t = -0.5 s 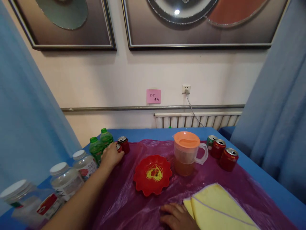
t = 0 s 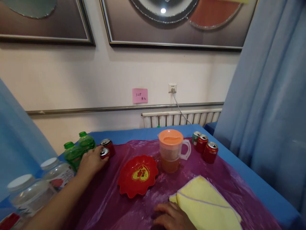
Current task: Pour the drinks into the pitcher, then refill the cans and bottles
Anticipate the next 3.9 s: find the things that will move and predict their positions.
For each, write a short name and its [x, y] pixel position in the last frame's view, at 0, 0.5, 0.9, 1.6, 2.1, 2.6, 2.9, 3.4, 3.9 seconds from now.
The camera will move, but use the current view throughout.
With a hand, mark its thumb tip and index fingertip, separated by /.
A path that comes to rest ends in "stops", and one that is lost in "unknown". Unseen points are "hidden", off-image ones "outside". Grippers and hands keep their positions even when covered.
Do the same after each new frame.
red drink can: [104, 155] [132, 169] [149, 176] [136, 165] [137, 168] [137, 167] [139, 168] [139, 170] [140, 170]
clear pitcher with orange lid: [170, 151] [170, 151] [170, 151] [170, 151] [169, 153] [169, 155] [165, 158] [161, 161] [157, 162]
left hand: [107, 155]/[103, 149] [135, 165]/[127, 154] [151, 181]/[143, 157] [138, 170]/[133, 159] [138, 174]/[134, 160] [138, 175]/[135, 161] [139, 177]/[135, 162] [139, 180]/[137, 164] [141, 182]/[137, 166]
right hand: outside/[152, 225] [144, 214]/[152, 174] [140, 194]/[152, 167] [190, 145]/[194, 141] [181, 138]/[185, 147] [173, 134]/[181, 142] [166, 136]/[178, 142] [158, 139]/[172, 142] [153, 140]/[168, 143]

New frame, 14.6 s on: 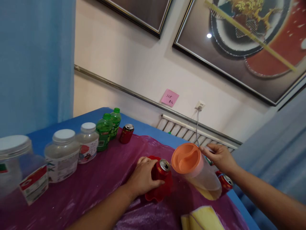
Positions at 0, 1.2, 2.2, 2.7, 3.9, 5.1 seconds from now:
right hand: [199, 148]/[214, 156] [199, 148]/[213, 157] [199, 149]/[214, 158] [199, 149]/[214, 158] [198, 150]/[211, 159] [197, 150]/[208, 160]

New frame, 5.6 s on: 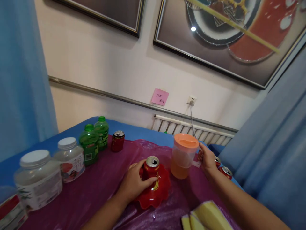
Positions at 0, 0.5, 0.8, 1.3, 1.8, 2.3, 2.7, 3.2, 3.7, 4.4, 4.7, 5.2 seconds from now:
red drink can: [151, 170] [150, 170] [151, 170] [157, 174] [228, 187] [233, 187] [233, 193] stops
red can with black rim: [118, 141] [118, 141] [118, 141] [118, 141] [118, 141] [118, 141] [118, 141] [118, 141] [122, 139] [157, 175] [157, 175] [152, 171]
clear pitcher with orange lid: [184, 163] [185, 155] stops
left hand: [154, 178]/[150, 161] [153, 176]/[149, 159] [154, 176]/[149, 159] [160, 182]/[156, 162] [155, 176]/[153, 160] [152, 173]/[151, 160] [153, 175]/[154, 166] [144, 173]/[146, 169] [139, 170]/[140, 162] [159, 187]/[158, 163] [159, 186]/[159, 165] [155, 178]/[151, 161]

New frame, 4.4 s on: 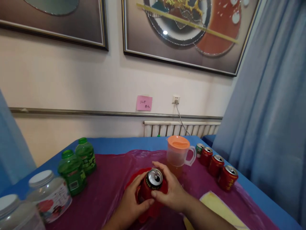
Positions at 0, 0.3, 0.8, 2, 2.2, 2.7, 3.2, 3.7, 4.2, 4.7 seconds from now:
clear pitcher with orange lid: [177, 155] [177, 155] [177, 155] [181, 169] [180, 170] [177, 170] stops
left hand: [153, 198]/[150, 173] [154, 197]/[152, 174] [150, 189]/[144, 172] [150, 194]/[146, 174] [151, 196]/[147, 175] [152, 200]/[149, 177] stops

